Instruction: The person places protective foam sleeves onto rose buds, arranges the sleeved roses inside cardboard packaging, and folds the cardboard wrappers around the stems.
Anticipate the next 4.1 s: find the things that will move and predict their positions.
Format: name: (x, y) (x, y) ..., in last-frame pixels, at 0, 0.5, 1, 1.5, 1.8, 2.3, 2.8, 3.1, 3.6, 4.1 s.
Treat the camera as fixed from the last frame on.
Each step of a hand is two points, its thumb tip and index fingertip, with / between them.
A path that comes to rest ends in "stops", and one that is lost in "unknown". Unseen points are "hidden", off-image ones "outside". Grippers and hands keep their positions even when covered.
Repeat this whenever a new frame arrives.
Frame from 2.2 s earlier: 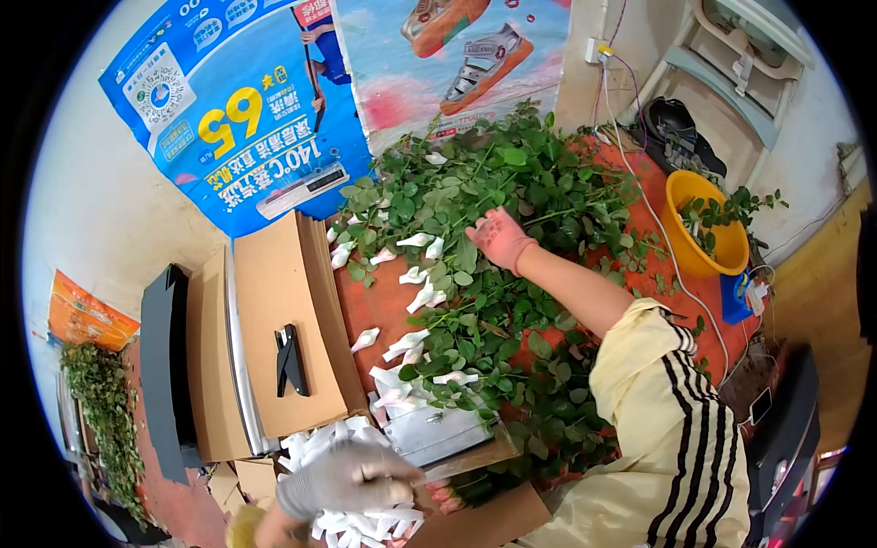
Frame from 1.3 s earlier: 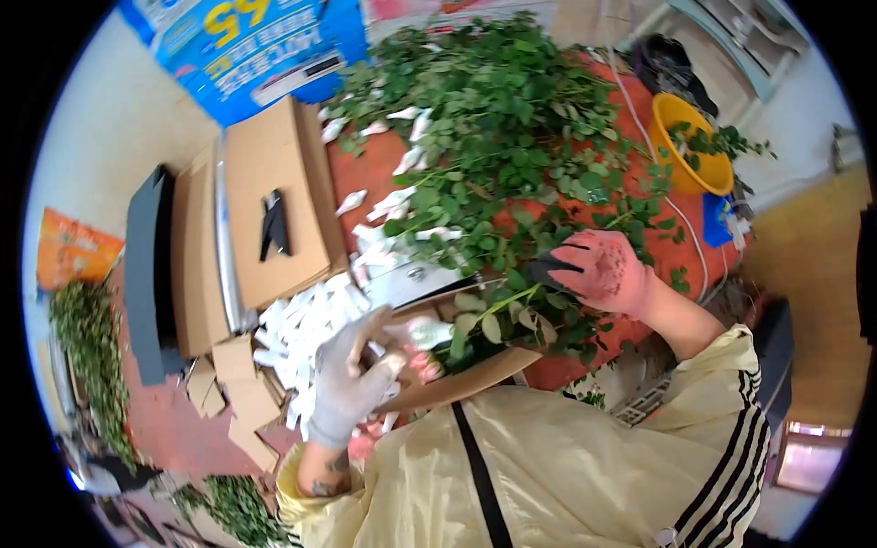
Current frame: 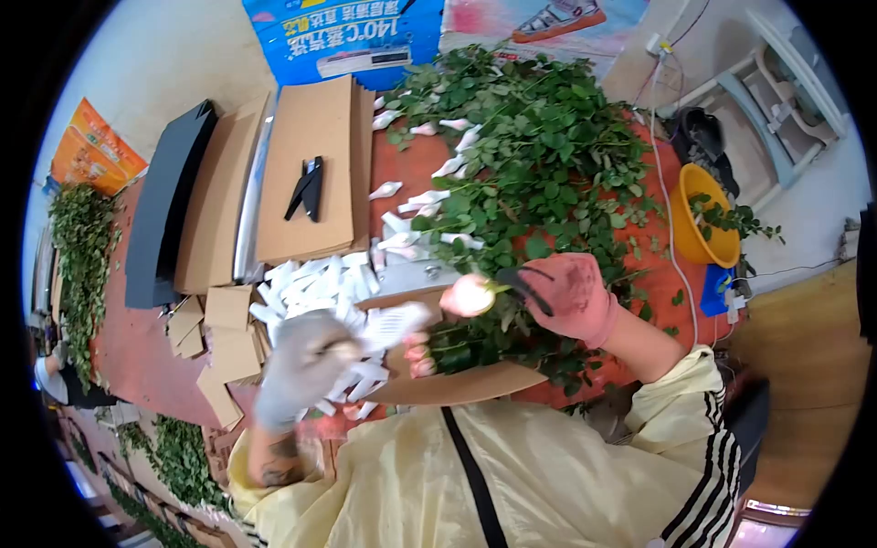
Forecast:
pink rose with leafy stem: (500, 289) (541, 296) (491, 325) (470, 375) (435, 336) (423, 317) hidden hidden hidden hidden
pink rose with leafy stem: hidden hidden hidden hidden hidden hidden hidden hidden (499, 129) (676, 24)
white foam net sleeve: hidden hidden hidden hidden hidden hidden hidden hidden (472, 141) (735, 19)
curved cardboard wrapper: (452, 377) (452, 377) (452, 377) (452, 377) (441, 350) (450, 347) stops
left hand: (353, 350)/(345, 350) (496, 355)/(498, 279) (402, 346)/(408, 295) (373, 383)/(384, 359) (369, 333)/(378, 307) (411, 362)/(423, 343) (419, 351)/(426, 324) stops
right hand: (530, 308)/(508, 283) (557, 307)/(545, 282) (530, 327)/(514, 303) (529, 372)/(494, 357) (475, 339)/(450, 322) (446, 317)/(438, 306) (447, 325)/(439, 316) (538, 285)/(494, 277) (492, 133)/(487, 129) (718, 26)/(722, 19)

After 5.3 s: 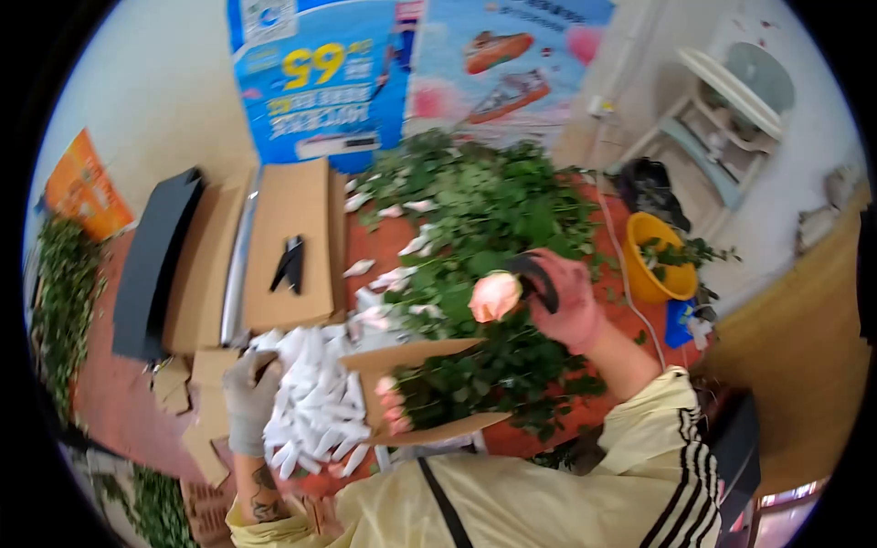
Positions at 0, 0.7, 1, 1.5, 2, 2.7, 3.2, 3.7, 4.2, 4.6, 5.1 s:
pink rose with leafy stem: (502, 290) (568, 271) (691, 261) outside (562, 523) hidden hidden hidden hidden hidden hidden
pink rose with leafy stem: hidden hidden hidden hidden hidden hidden (460, 231) (588, 117) (540, 183) (484, 310) (482, 312)
white foam net sleeve: hidden hidden hidden hidden hidden hidden (427, 241) (603, 66) (478, 165) (432, 336) (423, 352)
left hand: (276, 368)/(275, 358) (325, 378)/(316, 347) (418, 481)/(413, 447) outside/(479, 540) outside/(476, 541) (349, 533)/(391, 520) (349, 442)/(362, 407) (351, 453)/(359, 416) (314, 379)/(296, 295) (389, 359)/(391, 332) (406, 368)/(407, 347)
right hand: (531, 293)/(521, 260) (583, 272)/(588, 238) (713, 301)/(727, 267) unknown

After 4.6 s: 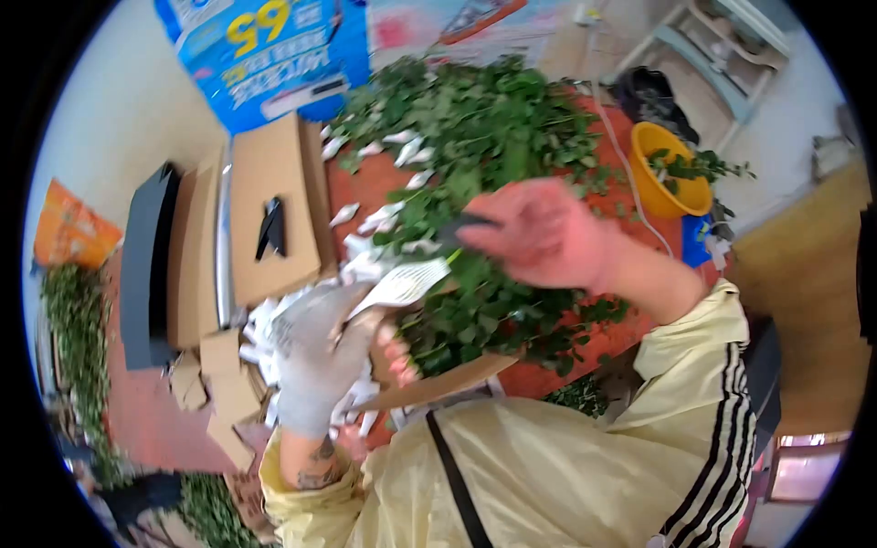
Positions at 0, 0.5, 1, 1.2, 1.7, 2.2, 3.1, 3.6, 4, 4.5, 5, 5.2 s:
pink rose with leafy stem: (463, 244) (468, 244) (460, 220) (454, 234) (460, 261) (528, 249) (537, 269) (438, 339) (405, 325) (397, 322) stops
white foam net sleeve: (406, 284) (407, 301) (410, 262) (408, 267) (401, 273) hidden hidden hidden hidden hidden hidden hidden
left hand: (359, 320)/(357, 287) (385, 324)/(385, 299) (384, 314)/(309, 249) (370, 280)/(370, 249) (352, 291)/(355, 274) (411, 323)/(383, 226) (473, 398)/(483, 271) (378, 364)/(382, 354) (407, 368)/(403, 336) (411, 372)/(406, 342) stops
right hand: (499, 239)/(476, 232) (478, 266)/(469, 256) (480, 220)/(470, 213) (505, 250)/(465, 217) (498, 274)/(470, 243) (535, 253)/(526, 228) (571, 270)/(568, 238) (472, 319)/(482, 310) (431, 322)/(416, 310) (423, 322)/(405, 317) (410, 321)/(400, 308) (406, 319)/(400, 300)

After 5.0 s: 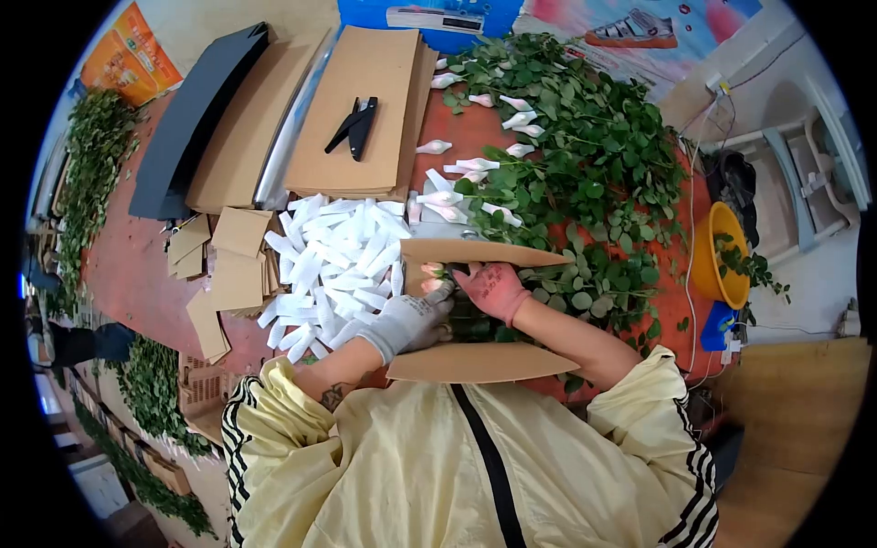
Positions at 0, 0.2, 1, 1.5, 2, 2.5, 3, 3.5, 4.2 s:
left hand: (448, 336)/(450, 301) (449, 337)/(446, 303) (440, 313)/(449, 298) (439, 308)/(448, 292) (420, 282)/(424, 267) (432, 287)/(426, 272) (439, 289)/(447, 278) (435, 309)/(442, 279) (432, 314)/(441, 284)
right hand: (464, 280)/(459, 264) (459, 276)/(460, 255) (458, 269)/(450, 262) (477, 296)/(472, 283) (481, 295)/(476, 279) (474, 303)/(479, 290) (454, 312)/(458, 301) (462, 329)/(467, 317) (463, 335)/(464, 326)

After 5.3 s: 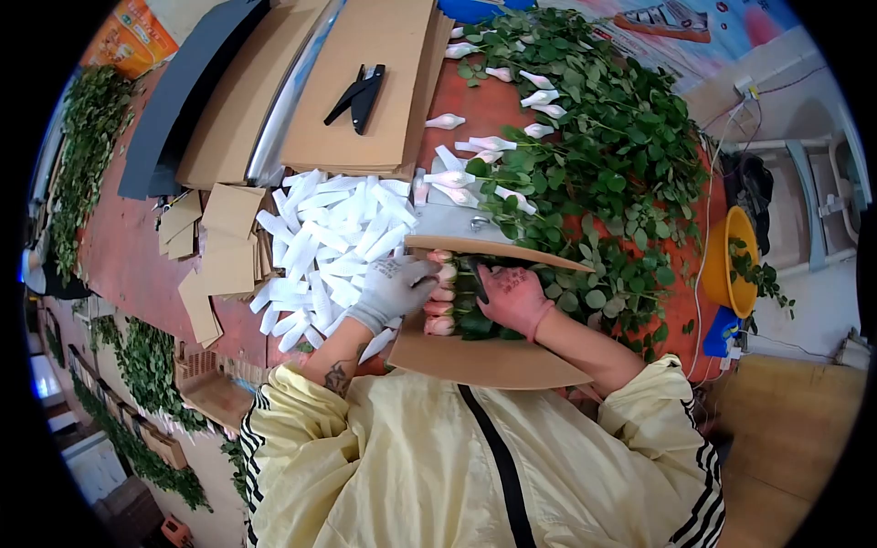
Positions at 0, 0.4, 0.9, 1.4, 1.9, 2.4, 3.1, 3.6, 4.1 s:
black plier stapler: (358, 99) (358, 99) (358, 99) (358, 99) (358, 99) (358, 99) (230, 219) (230, 228) (230, 228)
large corrugated cardboard sheet: (360, 85) (360, 85) (360, 85) (360, 85) (360, 85) (360, 85) (360, 85) (365, 73) (457, 83)
left hand: (436, 281)/(438, 272) (435, 276)/(431, 263) (337, 264)/(339, 250) (416, 308)/(421, 296) (439, 278)/(430, 265) (342, 104)/(317, 90) (241, 246)/(209, 226) (355, 173)/(357, 132) (449, 190)/(481, 181)
right hand: (481, 299)/(484, 270) (474, 289)/(480, 277) (491, 307)/(492, 285) (477, 299)/(477, 273) (474, 290)/(482, 265) (494, 309)/(483, 281) (517, 312)/(514, 282) (529, 336)/(527, 299) (673, 202)/(573, 199)

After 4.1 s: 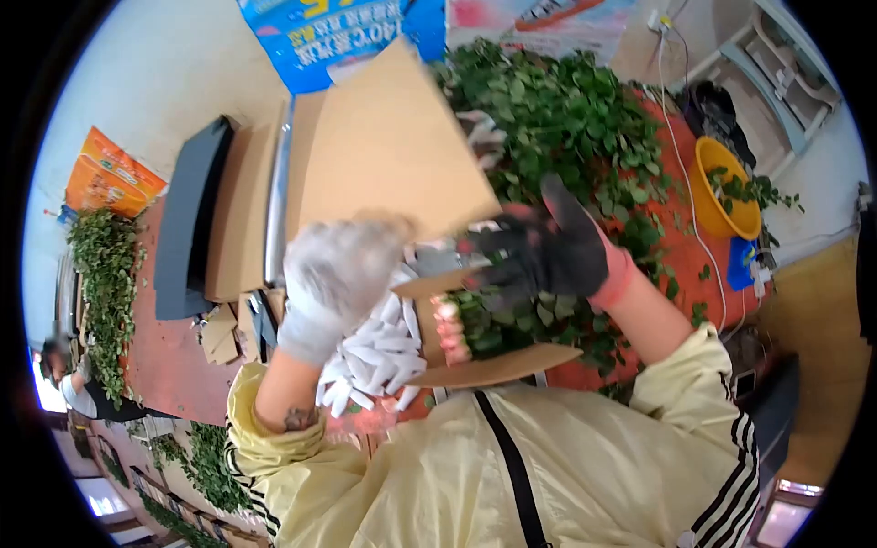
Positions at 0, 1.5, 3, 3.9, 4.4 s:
large corrugated cardboard sheet: (391, 158) (440, 222) (476, 204) (529, 263) (531, 273)
small cardboard strip: hidden hidden hidden (248, 394) (219, 430)
left hand: (385, 246)/(400, 232) (412, 325)/(414, 340) (423, 293)/(421, 278) (270, 401)/(240, 413) (234, 435)/(231, 429)
right hand: (549, 178)/(472, 215) (484, 344)/(468, 333) (470, 359)/(446, 342) stops

